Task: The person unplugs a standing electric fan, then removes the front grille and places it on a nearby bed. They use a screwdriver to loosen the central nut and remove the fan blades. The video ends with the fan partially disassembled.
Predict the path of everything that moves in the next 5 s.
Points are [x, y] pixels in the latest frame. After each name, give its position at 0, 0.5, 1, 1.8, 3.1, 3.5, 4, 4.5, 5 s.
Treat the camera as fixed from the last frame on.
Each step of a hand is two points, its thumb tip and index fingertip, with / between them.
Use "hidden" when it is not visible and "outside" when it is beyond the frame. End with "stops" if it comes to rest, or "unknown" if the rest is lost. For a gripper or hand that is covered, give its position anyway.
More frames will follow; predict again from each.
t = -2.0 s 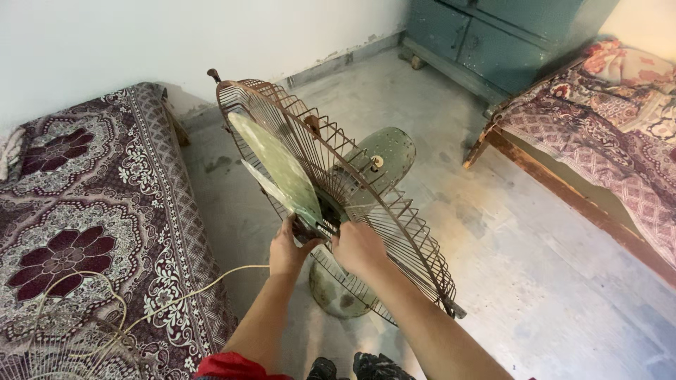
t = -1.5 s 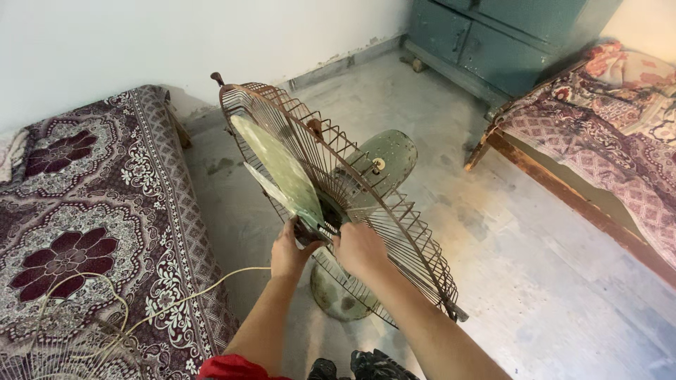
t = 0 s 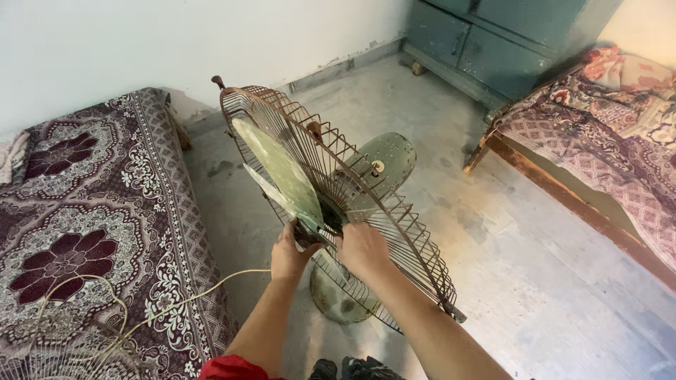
green fan blade assembly: [295, 193] [294, 193] [294, 192] [293, 193] [294, 194] [290, 195] [305, 200] [320, 201] [320, 202]
green-handled screwdriver: [330, 236] [329, 236] [331, 234] [329, 236] hidden [349, 258] [279, 241] [294, 227] [293, 227]
left hand: [324, 245]/[294, 220] [322, 245]/[295, 219] [323, 245]/[294, 219] [323, 247]/[294, 220] [323, 247]/[294, 222] [304, 244]/[309, 247] [294, 242]/[300, 247] [319, 239]/[300, 222] [316, 240]/[303, 232]
right hand: [336, 240]/[350, 247] [337, 238]/[347, 240] [338, 238]/[343, 235] [335, 235]/[348, 245] [356, 250]/[350, 234] [347, 265]/[353, 247] [347, 249]/[347, 246] [335, 223]/[337, 221] [331, 202]/[327, 198]

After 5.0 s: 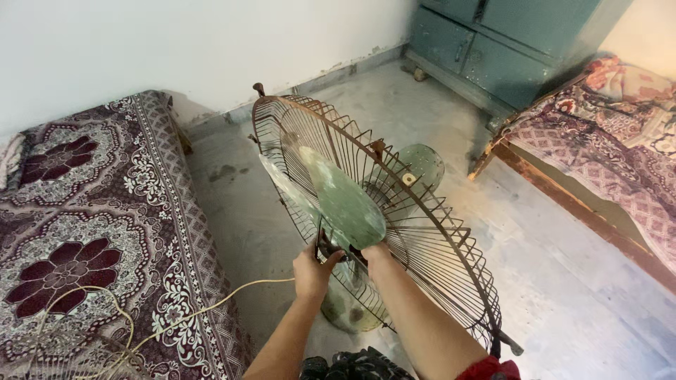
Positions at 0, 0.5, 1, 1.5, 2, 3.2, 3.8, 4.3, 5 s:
green fan blade assembly: [342, 211] [345, 211] [345, 213] [345, 215] [347, 214] [329, 208] stops
right hand: [354, 212]/[348, 207] [357, 211]/[352, 206] [358, 212]/[353, 207] [358, 209]/[354, 204] [362, 218]/[359, 214] [354, 243]/[347, 246] [354, 240]/[347, 244] stops

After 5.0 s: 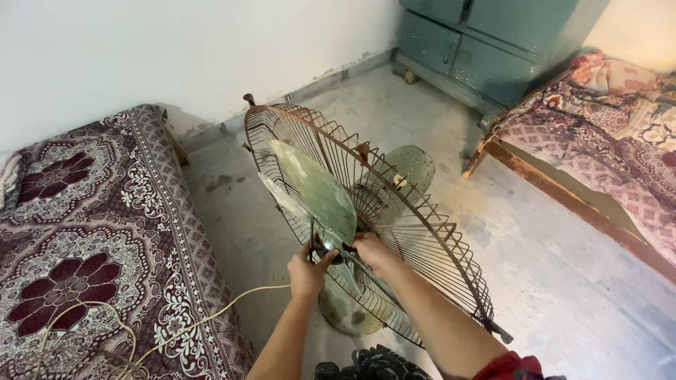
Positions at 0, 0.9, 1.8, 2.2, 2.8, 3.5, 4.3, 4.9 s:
green-handled screwdriver: [312, 239] [311, 236] [310, 236] [310, 236] [309, 237] [309, 236] [322, 247] [324, 249]
right hand: [346, 242]/[345, 242] [352, 230]/[350, 238] [357, 227]/[343, 237] [349, 231]/[343, 239] [353, 238]/[348, 243] [346, 233]/[336, 242] [348, 234]/[337, 245] [353, 242]/[353, 245]

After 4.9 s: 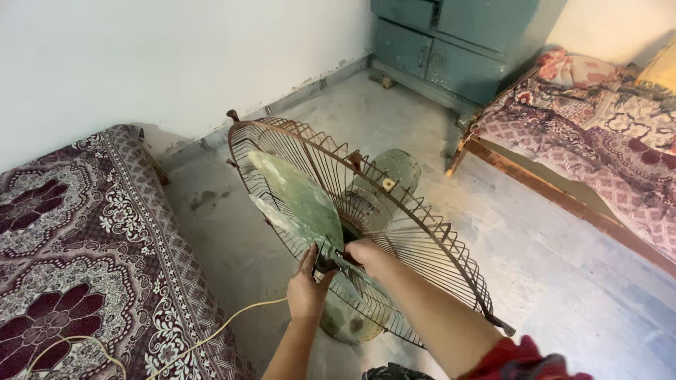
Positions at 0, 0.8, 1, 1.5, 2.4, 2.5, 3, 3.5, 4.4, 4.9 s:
right hand: [346, 247]/[346, 250] [328, 227]/[329, 229] [326, 227]/[327, 229] [324, 230]/[326, 231] [324, 228]/[326, 230] [324, 229]/[326, 230] [325, 228]/[327, 229] [329, 232]/[331, 233] unknown

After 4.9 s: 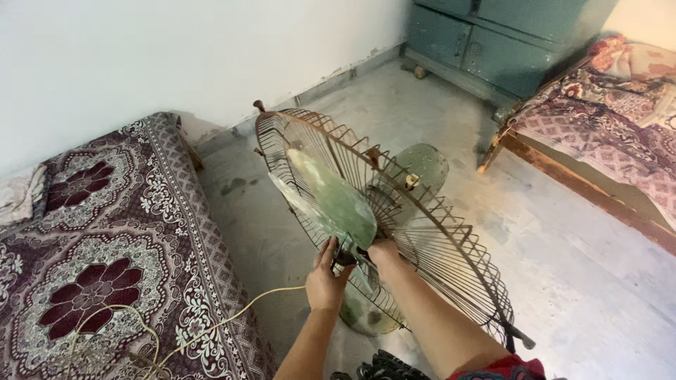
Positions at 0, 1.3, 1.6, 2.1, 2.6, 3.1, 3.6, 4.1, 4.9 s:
green fan blade assembly: [338, 214] [316, 202] [317, 203] [318, 203] [318, 205] [319, 206] [316, 206] [323, 211] [319, 211]
green-handled screwdriver: [337, 252] [323, 247] [324, 248] [324, 247] [323, 250] [323, 250] [323, 251] stops
standing fan with rusty rear grille: [386, 213] [366, 209] [365, 209] [366, 210] [366, 211] stops

